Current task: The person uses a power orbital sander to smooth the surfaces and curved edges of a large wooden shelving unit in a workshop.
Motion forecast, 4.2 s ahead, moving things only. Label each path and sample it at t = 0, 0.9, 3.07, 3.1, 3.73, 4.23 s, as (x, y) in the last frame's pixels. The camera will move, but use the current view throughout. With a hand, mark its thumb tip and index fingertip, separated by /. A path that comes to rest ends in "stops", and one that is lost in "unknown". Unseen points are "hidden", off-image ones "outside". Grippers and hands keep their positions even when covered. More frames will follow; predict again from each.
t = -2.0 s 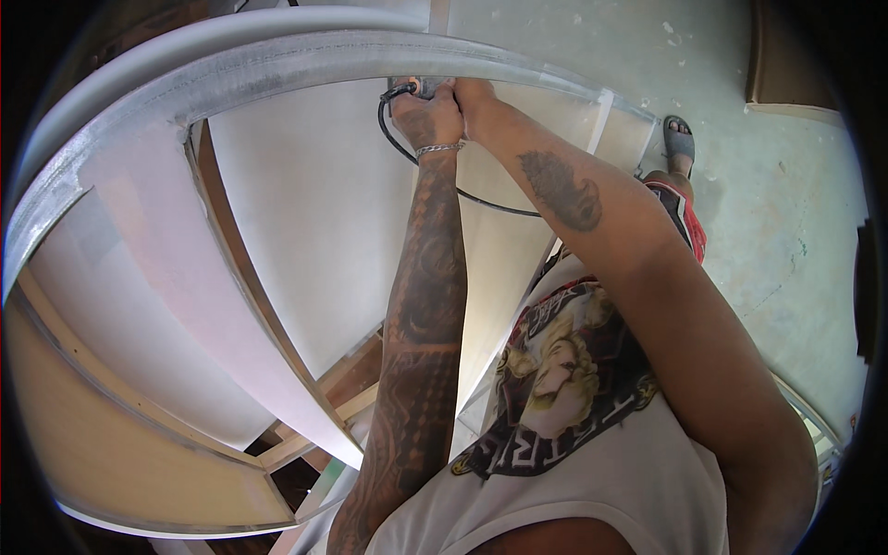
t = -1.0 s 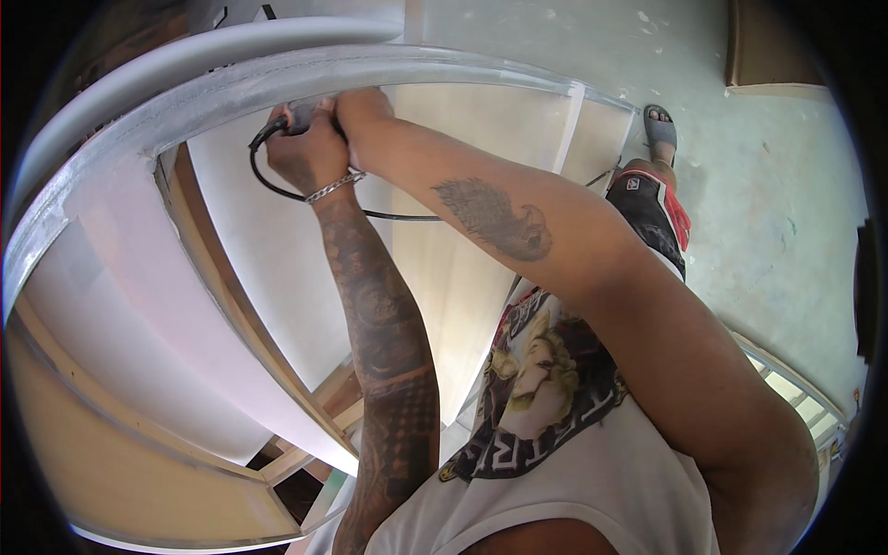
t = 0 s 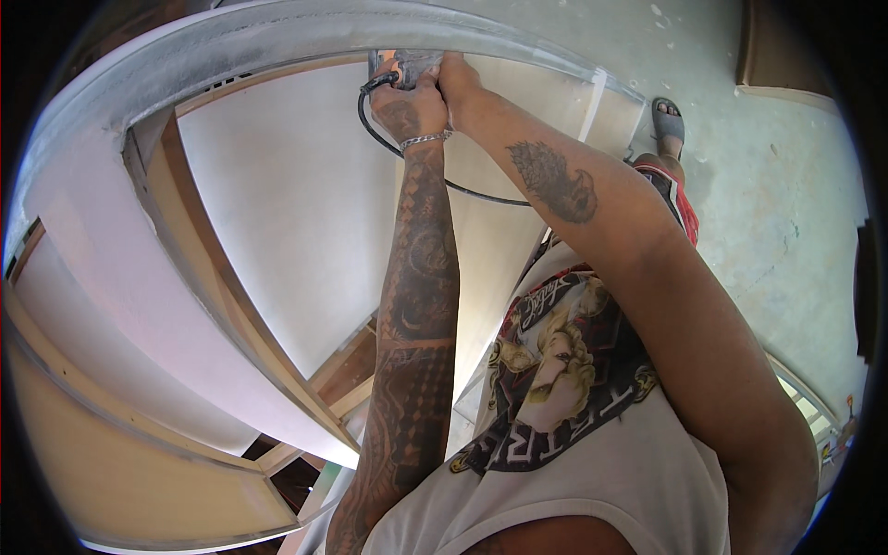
grey and orange corded orbital sander: (409, 68) (395, 42) (441, 165) (441, 161) (552, 153) (676, 91)
left hand: (430, 71)/(393, 68) (430, 42)/(390, 37) (491, 168)/(462, 174) (489, 165)/(458, 171) (603, 162)/(579, 150) (642, 198)/(617, 180)
right hand: (439, 62)/(420, 70) (445, 32)/(422, 43) (459, 123)/(460, 135) (456, 119)/(457, 130) (577, 112)/(553, 136) (667, 88)/(659, 89)

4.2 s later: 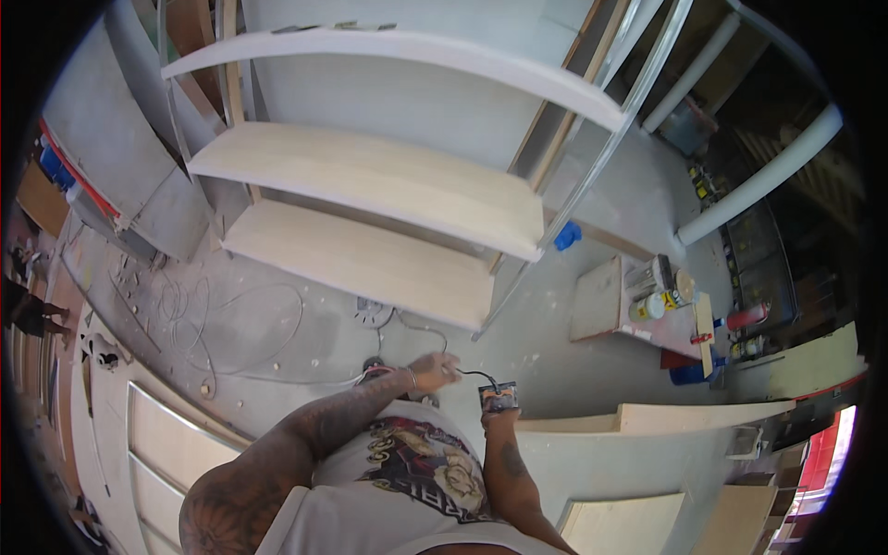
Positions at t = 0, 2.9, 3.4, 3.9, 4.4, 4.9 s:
grey and orange corded orbital sander: (498, 400) (451, 418) (359, 331) (225, 252) (228, 227) (255, 201)
right hand: (500, 393)/(493, 389) (457, 410)/(463, 419) (358, 335)/(387, 323) (224, 265)/(233, 243) (221, 241)/(230, 219) (253, 213)/(260, 195)

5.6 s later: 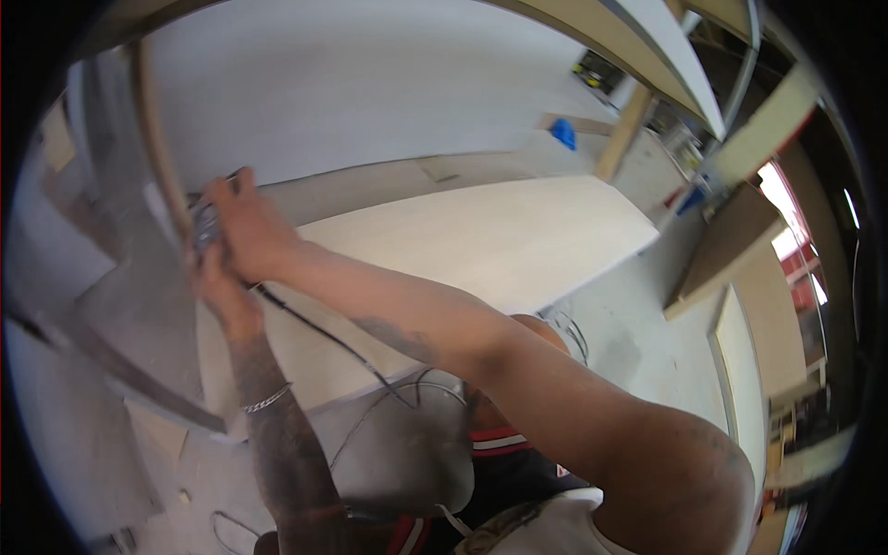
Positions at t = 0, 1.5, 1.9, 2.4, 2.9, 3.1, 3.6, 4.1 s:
grey and orange corded orbital sander: (208, 225) (198, 197) (201, 194) (195, 192) (203, 200) (204, 196) (197, 188) (206, 205)
left hand: (224, 233)/(209, 212) (217, 200)/(188, 193) (207, 198)/(178, 195) (205, 191)/(179, 193) (212, 206)/(186, 205) (211, 203)/(186, 203) (202, 191)/(180, 191) (214, 211)/(189, 208)
right hand: (235, 244)/(228, 189) (205, 229)/(210, 164) (209, 235)/(209, 164) unknown

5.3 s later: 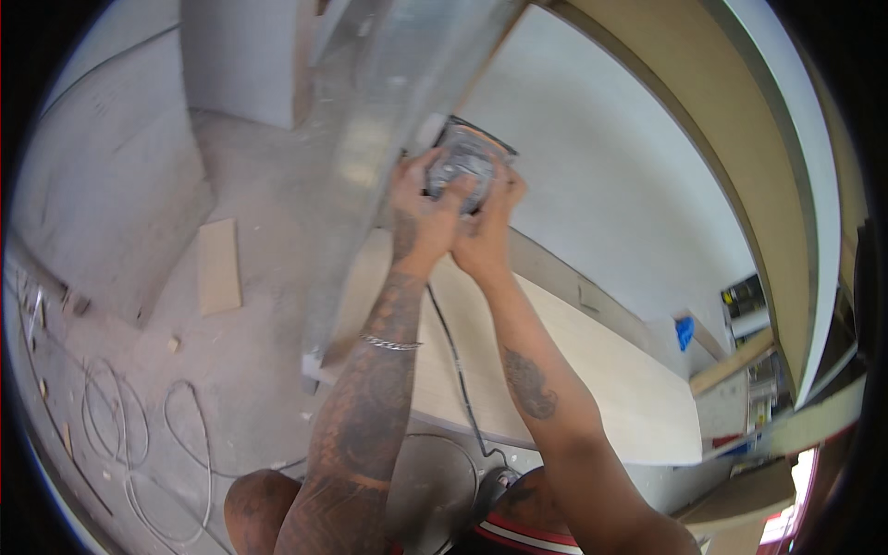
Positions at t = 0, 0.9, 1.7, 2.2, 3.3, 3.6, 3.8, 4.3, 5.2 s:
grey and orange corded orbital sander: (465, 162) (470, 169) (539, 77) (547, 95) (461, 196) (472, 177) (487, 153) (464, 168) (453, 176)
left hand: (464, 181)/(438, 154) (461, 181)/(433, 156) (547, 127)/(488, 84) (568, 138)/(494, 99) (486, 204)/(430, 203) (499, 181)/(441, 179) (515, 164)/(461, 155) (501, 183)/(444, 170) (487, 197)/(429, 172)
right hand: (445, 203)/(491, 153) (443, 208)/(487, 158) (504, 88)/(565, 60) (502, 111)/(558, 80) (453, 214)/(482, 184) (458, 199)/(495, 159) (468, 174)/(508, 137) (452, 195)/(494, 154) (443, 215)/(480, 169)

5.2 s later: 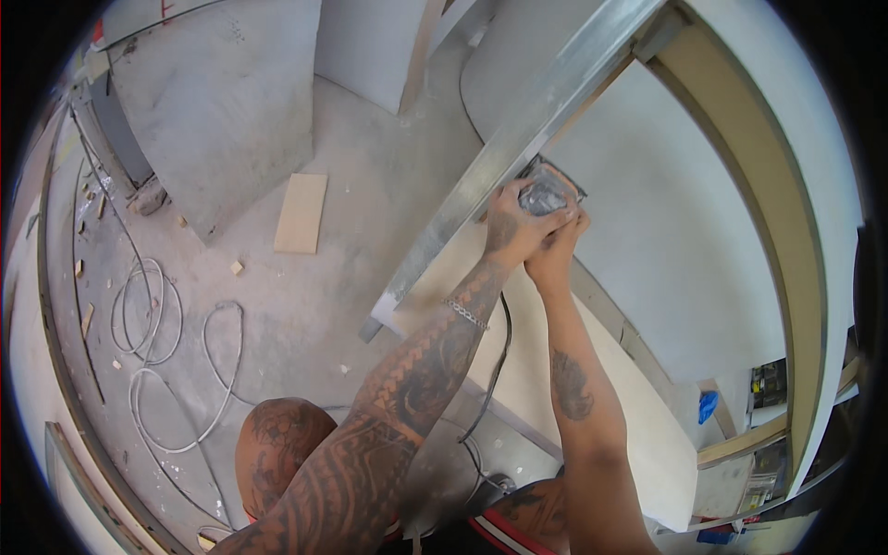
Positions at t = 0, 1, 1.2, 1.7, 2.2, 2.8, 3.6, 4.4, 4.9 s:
grey and orange corded orbital sander: (547, 191) (556, 222) (555, 224) (551, 224) (531, 236) (515, 245) (523, 239) (518, 245) (544, 227)
left hand: (570, 215)/(527, 183) (543, 202)/(574, 208) (535, 203)/(569, 205) (528, 196)/(554, 194) (510, 220)/(532, 208) (486, 232)/(506, 218) (497, 221)/(514, 214) (495, 227)/(511, 225) (510, 203)/(534, 200)
right hand: (530, 222)/(569, 191) (588, 252)/(566, 209) (584, 244)/(555, 206) (573, 226)/(542, 196) (547, 239)/(521, 213) (528, 249)/(506, 227) (531, 238)/(510, 220) (525, 243)/(511, 229) (552, 228)/(534, 207)

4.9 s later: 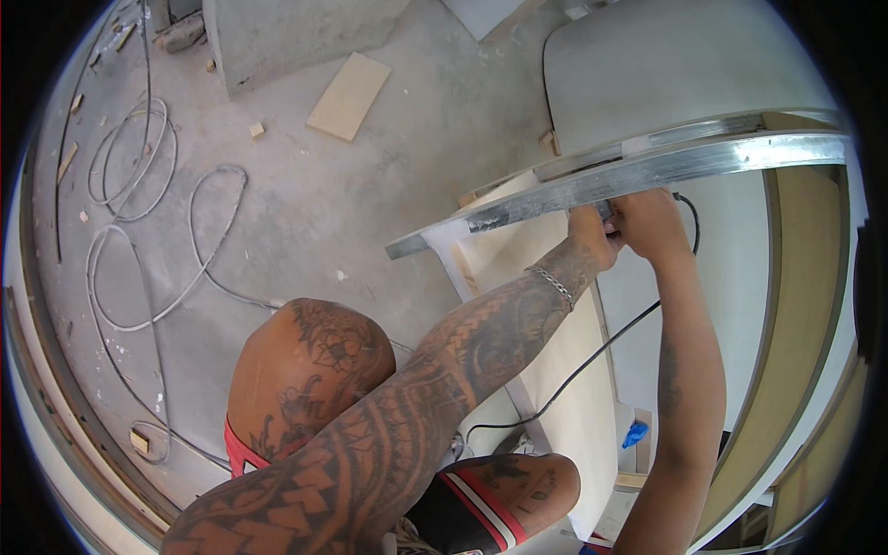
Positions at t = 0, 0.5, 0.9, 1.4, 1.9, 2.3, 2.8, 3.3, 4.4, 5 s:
grey and orange corded orbital sander: (606, 214) (591, 216) (567, 215) (570, 216) (579, 217) (604, 211) (594, 214) (583, 223) (601, 211) (636, 199)
left hand: (584, 175)/(610, 186) (577, 182)/(590, 187) (557, 180)/(566, 185) (555, 182)/(566, 184) (565, 185)/(581, 189) (581, 175)/(613, 187) (576, 179)/(596, 188) (559, 178)/(566, 185) (591, 172)/(600, 177) (621, 157)/(643, 168)
right hand: (613, 218)/(605, 191) (601, 212)/(599, 198) (576, 211)/(573, 201) (578, 215)/(576, 204) (587, 216)/(585, 204) (615, 218)/(610, 198) (600, 211)/(599, 195) (583, 196)/(583, 185) (604, 199)/(609, 186) (640, 196)/(637, 174)

